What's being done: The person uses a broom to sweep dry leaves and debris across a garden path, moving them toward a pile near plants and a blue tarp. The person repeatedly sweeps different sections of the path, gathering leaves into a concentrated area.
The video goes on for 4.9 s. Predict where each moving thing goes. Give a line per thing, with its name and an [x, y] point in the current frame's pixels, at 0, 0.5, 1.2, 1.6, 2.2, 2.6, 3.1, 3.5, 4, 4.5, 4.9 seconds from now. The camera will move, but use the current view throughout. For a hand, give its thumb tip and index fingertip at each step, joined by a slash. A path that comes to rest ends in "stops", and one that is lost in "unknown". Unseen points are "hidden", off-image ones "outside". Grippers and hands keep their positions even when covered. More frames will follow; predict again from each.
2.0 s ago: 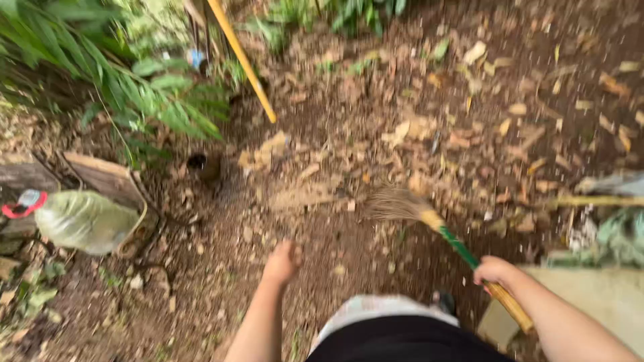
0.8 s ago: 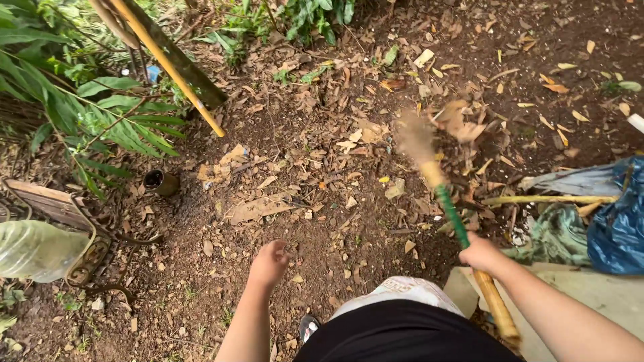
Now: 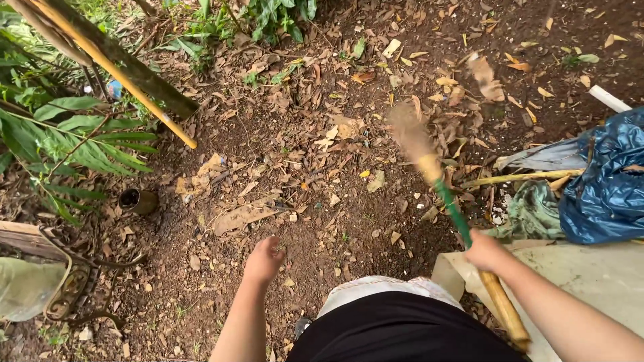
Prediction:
broom with green and yellow handle: [454, 213] [435, 208] [419, 220] [394, 180] [361, 154] [307, 178] [338, 130] [276, 156] [320, 101] [324, 128] [310, 130]
left hand: [284, 254]/[280, 242] [278, 257]/[274, 245] [276, 255]/[268, 245] [263, 251]/[257, 243] [227, 217]/[223, 209] [208, 200]/[206, 195] [195, 202]/[192, 195] [196, 196]/[191, 191] [210, 195]/[206, 190] [208, 187]/[205, 182] [200, 205]/[195, 199]
right hand: [464, 265]/[470, 248] [451, 248]/[452, 242] [439, 252]/[438, 244] [414, 217]/[410, 208] [366, 183]/[372, 180] [327, 204]/[328, 197] [338, 164]/[344, 163] [293, 169]/[294, 169] [329, 130]/[329, 128] [337, 147]/[338, 148] [321, 157]/[320, 155]

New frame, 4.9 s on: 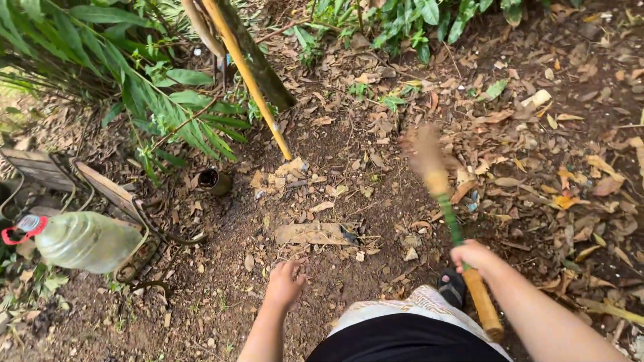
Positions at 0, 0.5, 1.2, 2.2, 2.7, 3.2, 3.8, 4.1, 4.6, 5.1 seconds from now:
broom with green and yellow handle: [452, 223] [444, 217] [484, 174] [560, 140] [550, 194] [600, 186] outside outside outside [596, 223]
left hand: [305, 278]/[300, 264] [305, 271]/[298, 258] [316, 263]/[310, 249] [383, 223]/[372, 215] [411, 193]/[400, 185] [428, 199]/[420, 186] [437, 198]/[430, 189] [438, 200]/[431, 189] [436, 198]/[426, 188] [441, 203]/[435, 189]
right hand: [459, 264]/[455, 258] [449, 250]/[451, 250] [479, 204]/[483, 203] [554, 175]/[555, 172] [574, 224]/[571, 225] [603, 235]/[607, 223] outside outside outside [627, 275]/[614, 257]

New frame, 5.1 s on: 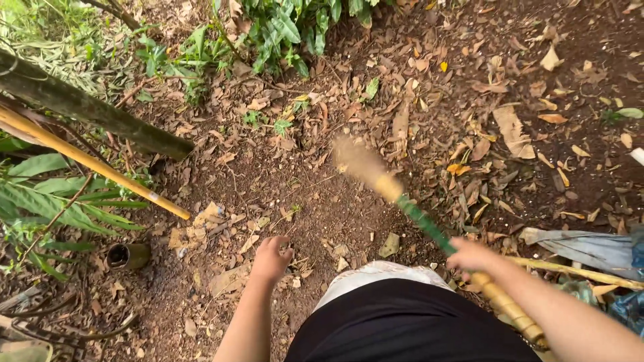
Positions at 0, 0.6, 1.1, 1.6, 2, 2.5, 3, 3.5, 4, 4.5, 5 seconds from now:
broom with green and yellow handle: [427, 226] [492, 193] [416, 212] [370, 152] [327, 127] [331, 86] [358, 87] [353, 76] [384, 31] [375, 84] [317, 89]
left hand: [290, 254]/[286, 239] [295, 240]/[288, 229] [292, 210]/[289, 200] [249, 168]/[248, 164] [224, 135]/[222, 130] [238, 127]/[236, 125] [256, 124]/[252, 125] [274, 107]/[268, 106] [278, 96]/[277, 96] [254, 74]/[254, 74] [274, 79]/[275, 73]
right hand: [453, 269]/[446, 252] [495, 233]/[495, 227] [435, 236]/[441, 237] [395, 172]/[386, 169] [342, 138]/[346, 132] [352, 105]/[354, 96] [375, 98]/[377, 100] [375, 83]/[366, 85] [395, 55]/[398, 56] [399, 95]/[393, 91] [344, 91]/[332, 92]

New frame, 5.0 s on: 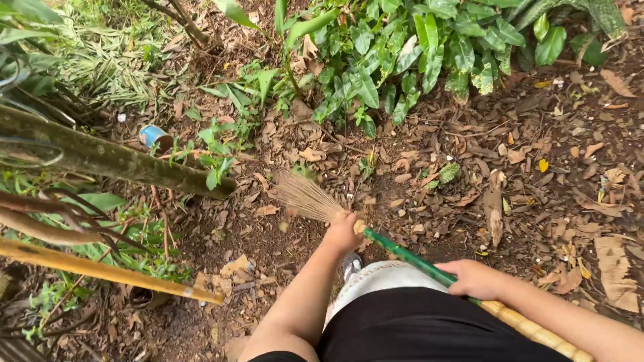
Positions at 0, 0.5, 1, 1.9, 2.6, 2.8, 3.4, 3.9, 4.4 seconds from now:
broom with green and yellow handle: [413, 260] [456, 257] [458, 251] [454, 273] [441, 294] [439, 281] [444, 260] [430, 236] [423, 247]
left hand: [361, 236]/[362, 224] [388, 272]/[389, 242] [372, 283]/[369, 257] [378, 282]/[375, 255] [363, 272]/[365, 266] [359, 273]/[357, 251] [456, 273]/[456, 265] [400, 241]/[402, 221] [352, 225]/[361, 202]
right hand: [454, 292]/[430, 267] [503, 308]/[479, 272] [484, 285]/[480, 267] [483, 306]/[483, 304] [493, 329]/[460, 309] [501, 332]/[463, 297] [479, 304]/[464, 293] [445, 266]/[442, 242] [460, 284]/[436, 249]

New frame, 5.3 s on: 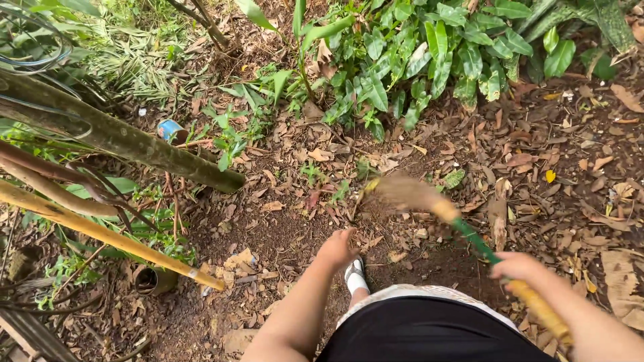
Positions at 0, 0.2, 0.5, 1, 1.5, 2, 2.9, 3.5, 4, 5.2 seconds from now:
broom with green and yellow handle: [475, 240] [506, 238] [440, 279] [487, 275] [586, 279] [492, 315] [490, 297] [555, 315] [356, 331] [391, 209]
left hand: [360, 253]/[355, 230] [355, 255]/[348, 232] [354, 236]/[355, 212] [372, 228]/[374, 204] [418, 245]/[422, 222] [431, 257]/[436, 233] [439, 255]/[437, 224] [380, 295]/[389, 263] outside outside
right hand: [496, 279]/[487, 262] [524, 287]/[523, 253] [467, 314]/[462, 299] [512, 317]/[498, 305] [586, 326]/[588, 306] [518, 354]/[507, 343] [504, 336]/[502, 308] outside/[555, 338] [382, 359]/[382, 352] [384, 236]/[387, 230]

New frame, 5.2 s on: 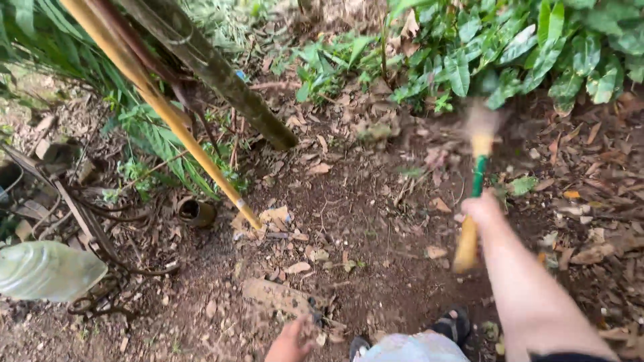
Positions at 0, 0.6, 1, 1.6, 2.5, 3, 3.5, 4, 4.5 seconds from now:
broom with green and yellow handle: [478, 181] [437, 204] [629, 180] [477, 197] [570, 39] [542, 85] [592, 84] [576, 71] [618, 70]
left hand: [314, 345]/[309, 315] [352, 311]/[349, 287] [378, 301]/[370, 276] [481, 200]/[485, 202] [581, 76]/[568, 76] [545, 129]/[537, 131] [590, 110]/[585, 112] [559, 97]/[552, 102] [604, 108]/[612, 105]
right hand: [462, 208]/[466, 203] [449, 232]/[448, 221] [588, 217]/[594, 217] [574, 184]/[542, 176] [561, 66]/[561, 55] [576, 81]/[584, 75] outside outside [606, 74]/[607, 68]

